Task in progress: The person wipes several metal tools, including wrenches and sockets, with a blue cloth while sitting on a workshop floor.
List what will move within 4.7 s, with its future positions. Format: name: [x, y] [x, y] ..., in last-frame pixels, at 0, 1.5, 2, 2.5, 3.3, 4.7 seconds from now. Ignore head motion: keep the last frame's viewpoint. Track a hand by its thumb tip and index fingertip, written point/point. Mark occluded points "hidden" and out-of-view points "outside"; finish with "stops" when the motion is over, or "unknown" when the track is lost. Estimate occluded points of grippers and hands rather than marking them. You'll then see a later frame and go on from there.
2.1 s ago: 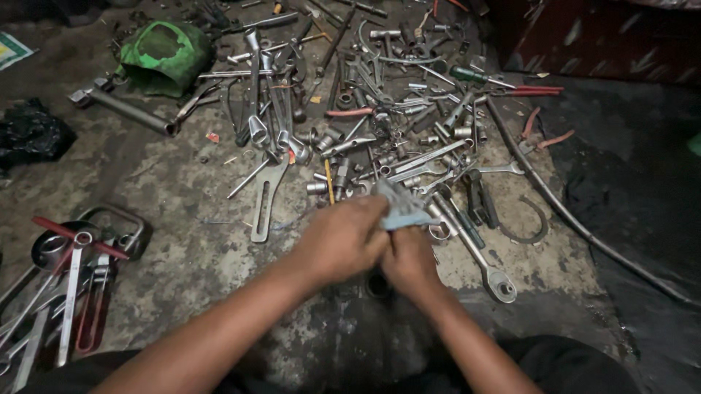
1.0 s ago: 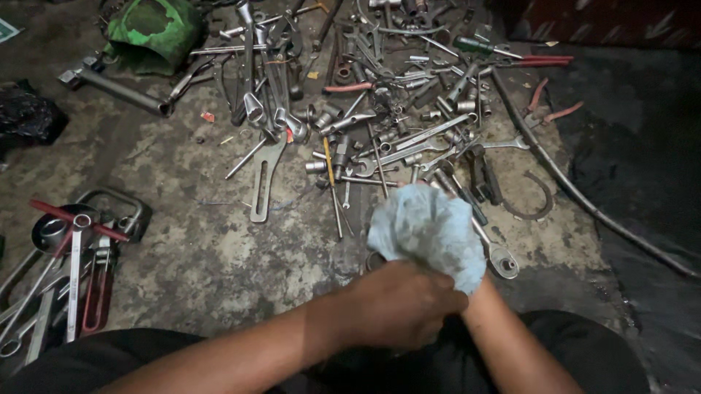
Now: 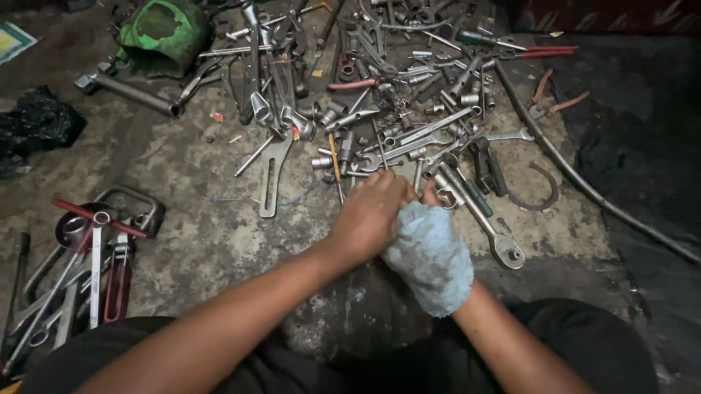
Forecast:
light blue cloth: [429, 257] [406, 250] [410, 240] [409, 233] [367, 215] [474, 188]
flat forked slotted wrench: [274, 163] [274, 163] [274, 163] [274, 163] [274, 163] [277, 102]
left hand: [396, 202]/[400, 194] [363, 191]/[361, 184] [372, 181]/[369, 174] [403, 187]/[393, 174] [443, 279]/[467, 274] [270, 108]/[289, 141]
right hand: [430, 181]/[385, 179] [364, 229]/[368, 221] [358, 224]/[357, 211] [385, 215]/[382, 202] [397, 241]/[394, 227] [439, 183]/[451, 150]

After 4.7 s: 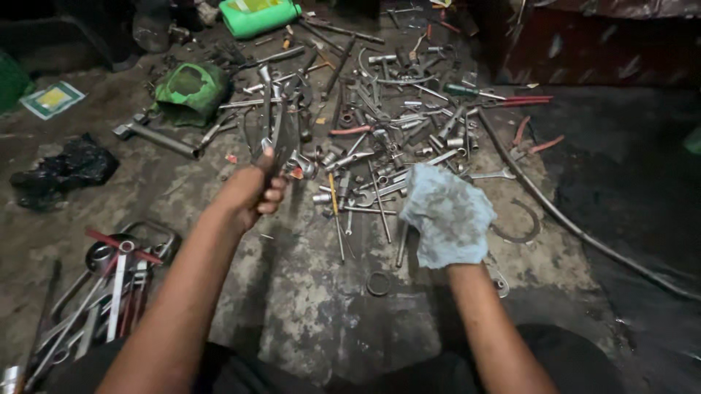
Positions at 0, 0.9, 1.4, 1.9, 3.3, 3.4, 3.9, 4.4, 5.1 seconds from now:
light blue cloth: [447, 216] [414, 220] [436, 214] [459, 200] [496, 200] [498, 190] [480, 177] [395, 208] [418, 266]
flat forked slotted wrench: [278, 148] [402, 186] [416, 198] [410, 208] [458, 223] [452, 221] [432, 212] [386, 217] [375, 190]
left hand: [273, 153]/[288, 179] [395, 214]/[407, 232] [406, 229]/[416, 237] [395, 233]/[403, 247] [440, 249]/[437, 254] [438, 241]/[442, 253] [401, 226]/[418, 247] [387, 245]/[388, 250] [383, 217]/[388, 230]
right hand: [417, 211]/[426, 183] [409, 207]/[401, 216] [425, 198]/[418, 197] [460, 175]/[439, 170] [519, 172]/[505, 168] [529, 175]/[511, 165] [511, 166]/[491, 175] [392, 239]/[389, 234] [454, 235]/[430, 237]

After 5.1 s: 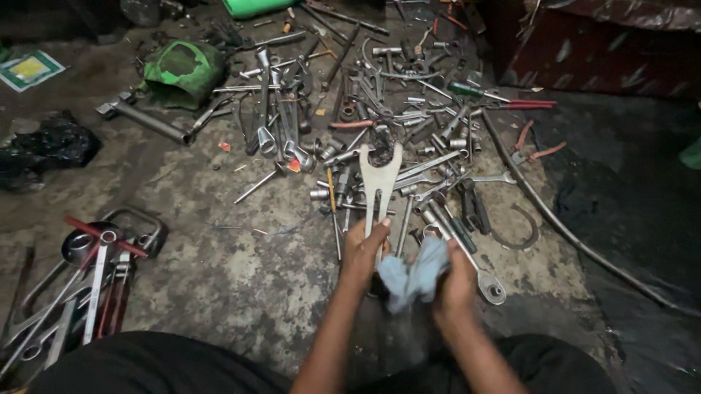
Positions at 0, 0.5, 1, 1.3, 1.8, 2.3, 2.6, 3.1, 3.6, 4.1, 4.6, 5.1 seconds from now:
light blue cloth: [414, 274] [447, 229] [469, 219] [466, 199] [404, 214] [459, 208] [452, 197] [439, 196] [388, 224] [366, 232] [367, 246] [395, 241]
flat forked slotted wrench: [378, 195] [409, 246] [432, 232] [425, 228] [387, 225] [393, 213] [417, 225] [423, 244] [379, 224] [338, 202] [312, 194] [326, 194]
left hand: [383, 222]/[387, 236] [423, 254]/[426, 279] [411, 239]/[430, 288] [395, 231]/[425, 287] [370, 224]/[403, 271] [366, 219]/[399, 268] [387, 228]/[414, 284] [404, 243]/[425, 298] [363, 225]/[396, 261] [328, 218]/[356, 204] [323, 200]/[358, 215] [369, 217]/[368, 216]
right hand: [453, 246]/[428, 245] [485, 219]/[459, 208] [502, 214]/[482, 200] [467, 211]/[453, 221] [414, 233]/[404, 221] [487, 203]/[459, 188] [459, 205]/[451, 186] [435, 213]/[433, 218] [389, 248]/[387, 246] [369, 269]/[360, 260] [402, 255]/[381, 245] [452, 221]/[434, 220]

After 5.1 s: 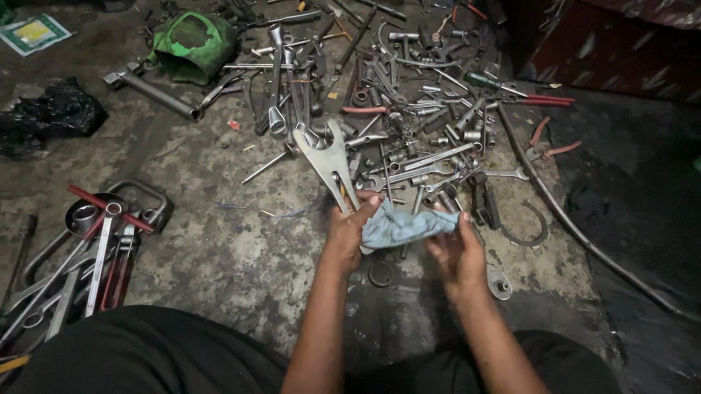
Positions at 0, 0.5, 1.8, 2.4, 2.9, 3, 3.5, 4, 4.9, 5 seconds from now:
light blue cloth: [403, 227] [384, 233] [423, 221] [404, 266] [413, 249] [414, 245] [424, 228] [323, 232] [365, 266] [362, 264]
flat forked slotted wrench: [335, 175] [349, 187] [414, 200] [418, 195] [419, 197] [413, 196] [435, 219] [528, 211] [458, 214] [451, 204]
left hand: [378, 201]/[377, 199] [353, 196]/[395, 204] [405, 212]/[411, 232] [406, 213]/[406, 206] [411, 216]/[415, 197] [407, 214]/[409, 198] [410, 225]/[411, 219] [252, 192]/[254, 193] [447, 252]/[432, 239] [434, 247]/[426, 236]
right hand: [464, 209]/[444, 207] [380, 247]/[381, 229] [425, 220]/[426, 208] [421, 213]/[420, 206] [425, 215]/[418, 201] [426, 214]/[417, 202] [458, 194]/[435, 183] [571, 192]/[550, 184] [495, 194]/[464, 177] [488, 196]/[450, 178]

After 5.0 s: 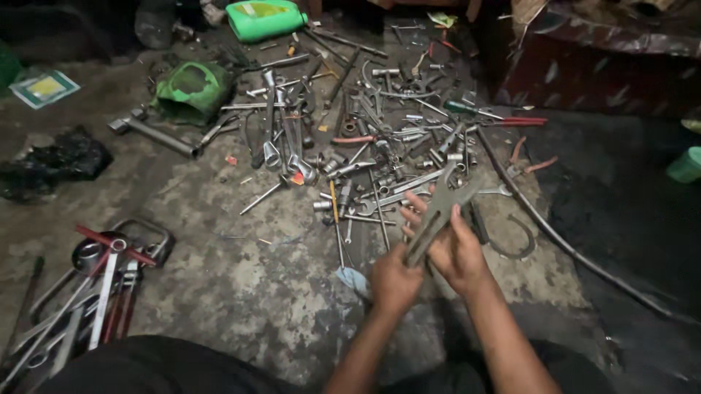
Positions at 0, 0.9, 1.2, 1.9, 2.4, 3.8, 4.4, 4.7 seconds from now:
light blue cloth: [353, 280] [70, 366] outside [293, 274] [399, 238] [411, 231] [404, 247] [404, 243]
flat forked slotted wrench: [434, 217] [86, 303] [92, 300] [162, 319] stops
left hand: [419, 258]/[410, 249] [45, 363]/[24, 355] [26, 370]/[22, 358] [316, 226]/[341, 195] [366, 204]/[354, 187] [404, 236]/[397, 223] [381, 208]/[380, 195] [387, 215]/[382, 211]
right hand: [459, 206]/[425, 192] [454, 224]/[445, 224] [445, 237]/[437, 233] [387, 264]/[385, 240] [402, 251]/[396, 251] [407, 238]/[414, 234] [401, 235]/[402, 228] [407, 228]/[403, 222]

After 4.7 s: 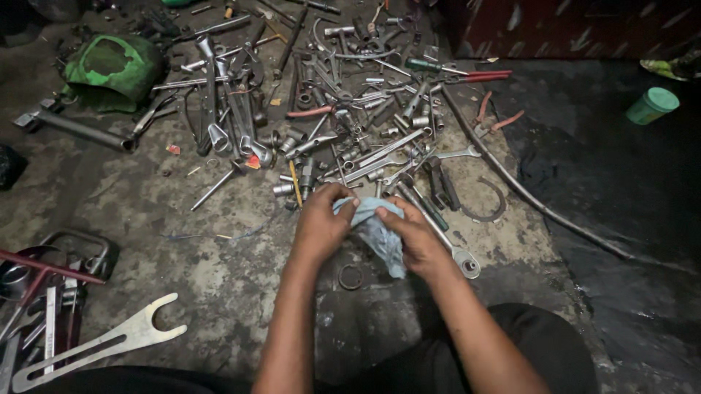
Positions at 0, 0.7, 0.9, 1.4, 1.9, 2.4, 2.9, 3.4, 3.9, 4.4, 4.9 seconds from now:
light blue cloth: [378, 228] [363, 215] [358, 208] [332, 219] [411, 211] [397, 213] [431, 216] [429, 218] [429, 217] [421, 216] [423, 220]
thin yellow-handled tool: [298, 195] [298, 195] [298, 195] [298, 195] [298, 195] [298, 195] [298, 195] [300, 200] [319, 178] [418, 182] [422, 201]
left hand: [357, 200]/[352, 195] [344, 194]/[341, 196] [327, 187]/[325, 189] [285, 184]/[291, 185] [402, 209]/[396, 199] [442, 247]/[443, 230] [347, 206]/[326, 190] [314, 227]/[305, 225] [334, 203]/[348, 217] [394, 223]/[395, 231] [398, 243]/[397, 251]
right hand: [381, 211]/[376, 205] [389, 203]/[378, 195] [389, 205]/[377, 197] [399, 209]/[388, 231] [386, 221]/[380, 214] [412, 229]/[406, 219] [429, 194]/[422, 187] [429, 193]/[420, 194] [424, 196]/[416, 197] [399, 221]/[408, 214] [410, 214]/[421, 209]

